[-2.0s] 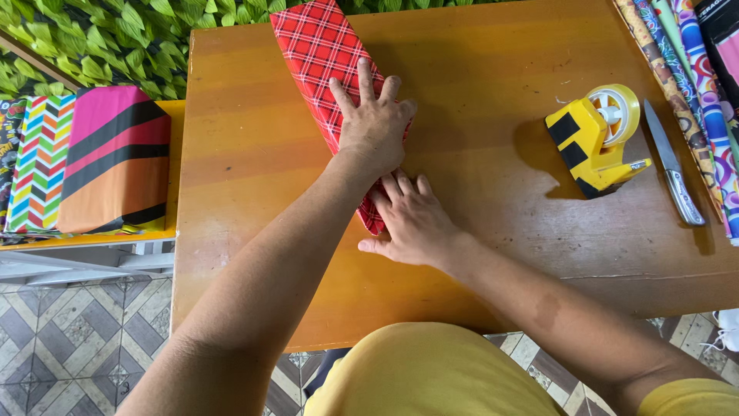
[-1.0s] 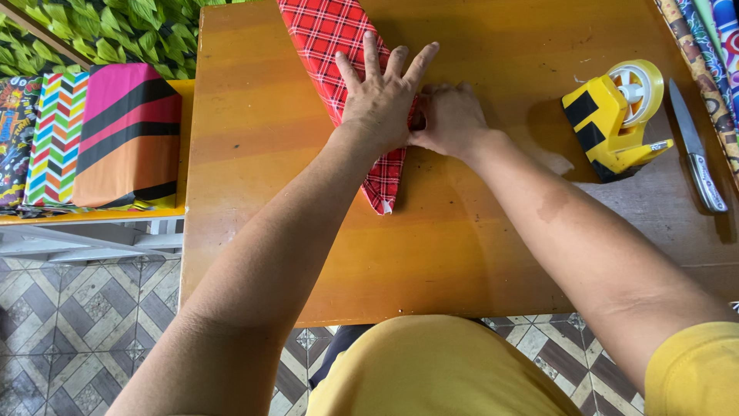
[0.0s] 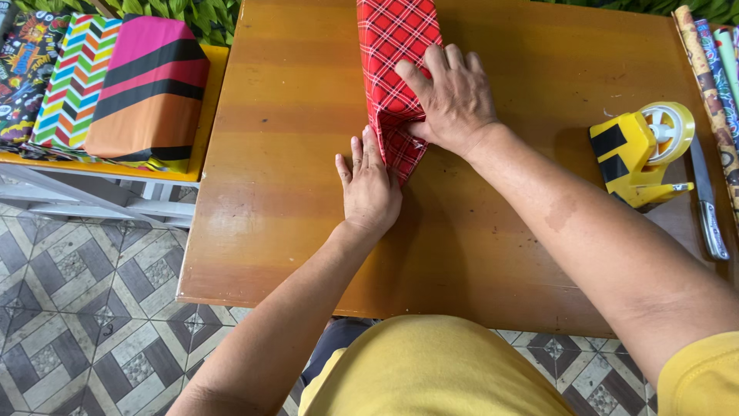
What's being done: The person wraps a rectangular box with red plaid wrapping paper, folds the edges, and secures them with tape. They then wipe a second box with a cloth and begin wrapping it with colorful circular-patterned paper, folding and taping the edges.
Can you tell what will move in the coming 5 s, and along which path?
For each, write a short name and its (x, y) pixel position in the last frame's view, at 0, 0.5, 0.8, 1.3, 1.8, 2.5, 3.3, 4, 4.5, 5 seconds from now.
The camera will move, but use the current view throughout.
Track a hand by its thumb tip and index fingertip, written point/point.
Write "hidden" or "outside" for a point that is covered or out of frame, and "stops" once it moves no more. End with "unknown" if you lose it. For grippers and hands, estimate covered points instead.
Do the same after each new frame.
box wrapped in red plaid paper: (396, 55) (400, 56) (403, 55) (407, 53) (401, 52) (408, 56) (410, 58) (406, 51) (405, 58) (370, 60)
left hand: (392, 171)/(364, 129) (369, 138)/(375, 130) (389, 173)/(372, 149) (398, 173)/(376, 130) (384, 198)/(375, 186) (376, 125)/(378, 84) (366, 153)/(359, 155) (384, 152)/(391, 155) (408, 148)/(408, 140) (406, 153)/(451, 95)
right hand: (411, 130)/(403, 65) (413, 130)/(394, 62) (414, 132)/(396, 62) (411, 131)/(393, 60) (409, 131)/(390, 59) (414, 129)/(399, 60) (416, 122)/(427, 72) (422, 140)/(431, 88) (427, 156)/(454, 134) (440, 152)/(450, 149)

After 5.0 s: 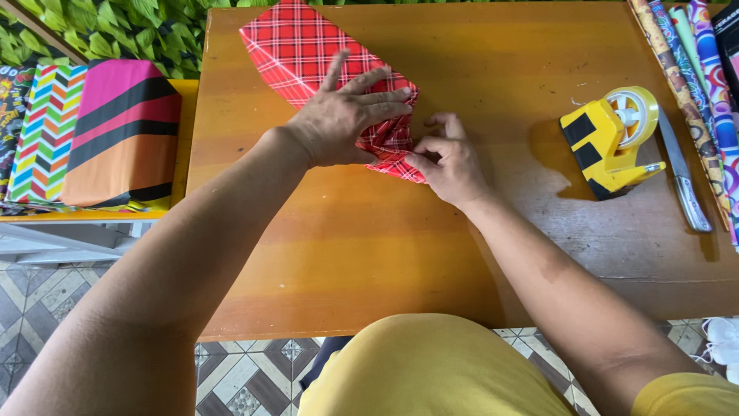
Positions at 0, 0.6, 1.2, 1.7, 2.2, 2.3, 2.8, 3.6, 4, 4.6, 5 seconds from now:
box wrapped in red plaid paper: (326, 81) (328, 80) (325, 83) (305, 87) (299, 91) (298, 88) (394, 76) (413, 119) (410, 115) (405, 126) (405, 133)
left hand: (373, 167)/(409, 106) (393, 143)/(410, 96) (388, 162)/(404, 124) (375, 151)/(377, 139) (382, 160)/(382, 140) (373, 174)/(387, 143) (452, 121)/(457, 70) (390, 14)/(386, 6) (388, 39)/(383, 1) (383, 35)/(387, 12) (386, 44)/(397, 32)
right hand: (407, 162)/(416, 157) (409, 137)/(413, 130) (419, 142)/(425, 137) (401, 139)/(415, 142) (390, 134)/(425, 143) (391, 137)/(424, 154) (474, 50)/(463, 39) outside (417, 8)/outside (413, 12)/(409, 2) (420, 35)/(414, 35)

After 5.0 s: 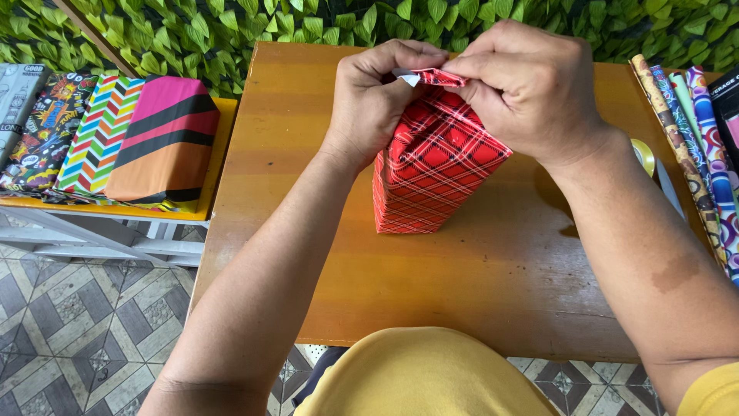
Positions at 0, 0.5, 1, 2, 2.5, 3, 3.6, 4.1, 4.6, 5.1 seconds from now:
box wrapped in red plaid paper: (434, 153) (437, 154) (432, 158) (440, 160) (474, 151) (470, 173) (430, 181) (431, 187) (443, 194) (510, 168)
left hand: (424, 77)/(436, 68) (443, 225)/(438, 79) (430, 185)/(434, 94) (438, 180)/(414, 67) (485, 183)/(468, 75) (459, 72)/(460, 89) (420, 104)/(429, 103) (417, 110)/(426, 111) (426, 267)/(433, 123) (518, 206)/(553, 156)
right hand: (457, 72)/(453, 72) (466, 86)/(457, 85) (442, 135)/(430, 75) (441, 171)/(448, 96) (495, 183)/(496, 97) (511, 170)/(496, 111) (470, 107)/(452, 103) (489, 117)/(459, 112) (488, 119)/(454, 114) (654, 137)/(625, 130)

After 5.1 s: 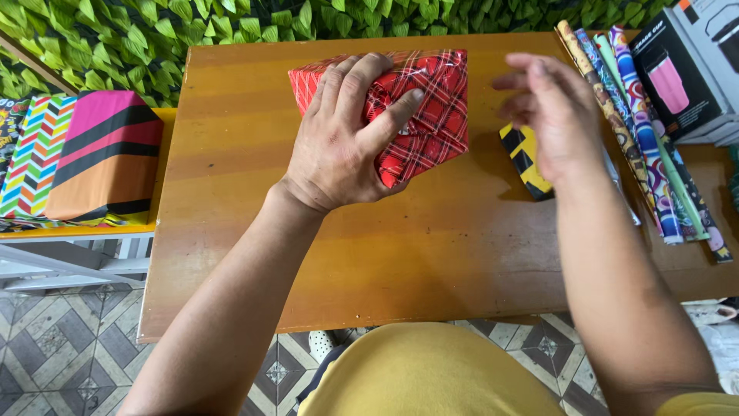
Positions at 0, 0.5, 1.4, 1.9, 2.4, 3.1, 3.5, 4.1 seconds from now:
box wrapped in red plaid paper: (393, 113) (458, 123) (452, 121) (448, 122) (462, 131) (458, 132) (456, 136) (454, 143)
left hand: (416, 151)/(419, 92) (457, 179)/(493, 136) (456, 176)/(495, 132) (448, 171)/(489, 122) (459, 182)/(498, 134) (454, 190)/(502, 145) (445, 196)/(503, 153) (445, 203)/(502, 159)
right hand: (535, 68)/(516, 67) (575, 145)/(559, 163) (585, 164)/(581, 168) (561, 183)/(561, 188) (575, 188)/(570, 187) (507, 172)/(508, 173) (500, 173)/(500, 176) (494, 174)/(503, 194)

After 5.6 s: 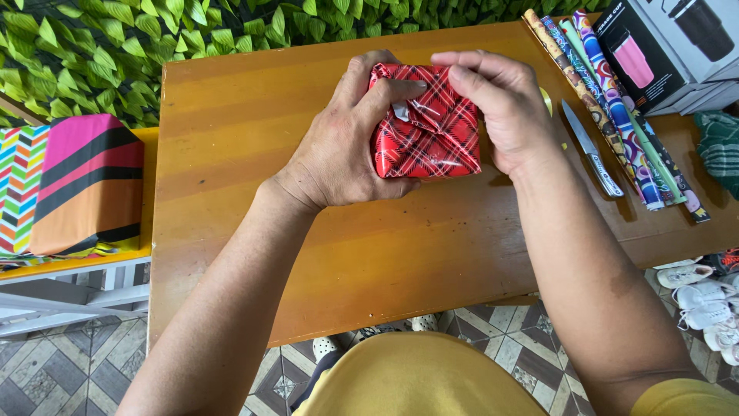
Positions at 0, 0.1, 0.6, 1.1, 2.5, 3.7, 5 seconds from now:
box wrapped in red plaid paper: (423, 125) (418, 123) (379, 129) (389, 125) (377, 117) (393, 141) (391, 147)
left hand: (416, 185)/(422, 81) (411, 195)/(397, 60) (347, 60)/(357, 69) (373, 48)/(381, 61) (300, 87)/(332, 58) (286, 176)/(285, 162) (380, 120)/(364, 84)
right hand: (453, 78)/(440, 65) (443, 73)/(433, 61) (399, 62)/(386, 56) (396, 44)/(392, 54) (409, 117)/(388, 109) (386, 130)/(395, 91) (397, 130)/(400, 93)

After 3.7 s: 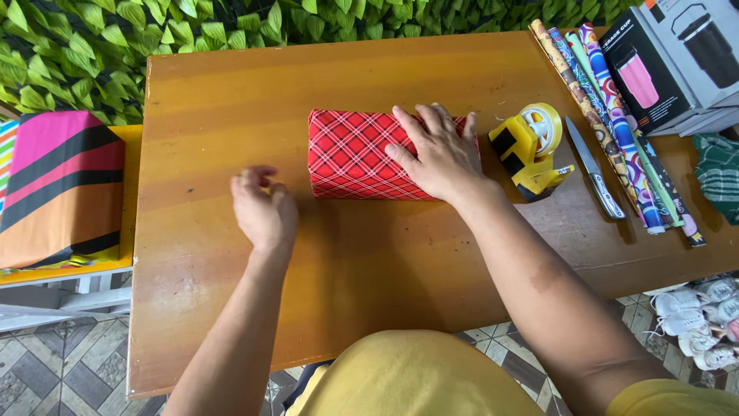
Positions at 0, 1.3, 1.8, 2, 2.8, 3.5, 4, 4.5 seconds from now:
box wrapped in red plaid paper: (390, 154) (388, 158) (385, 159) (387, 159) (384, 164) (384, 164) (376, 172) (360, 168)
left hand: (275, 185)/(275, 169) (378, 131)/(363, 91) (367, 122)/(348, 80) (331, 111)/(296, 88) (353, 121)/(335, 80) (324, 105)/(275, 59) (279, 127)/(282, 120) (243, 115)/(263, 111)
right hand: (386, 144)/(396, 102) (396, 143)/(400, 104) (396, 143)/(400, 105) (409, 133)/(412, 89) (445, 134)/(446, 110) (436, 119)/(448, 83) (466, 128)/(442, 117) (467, 135)/(437, 122)

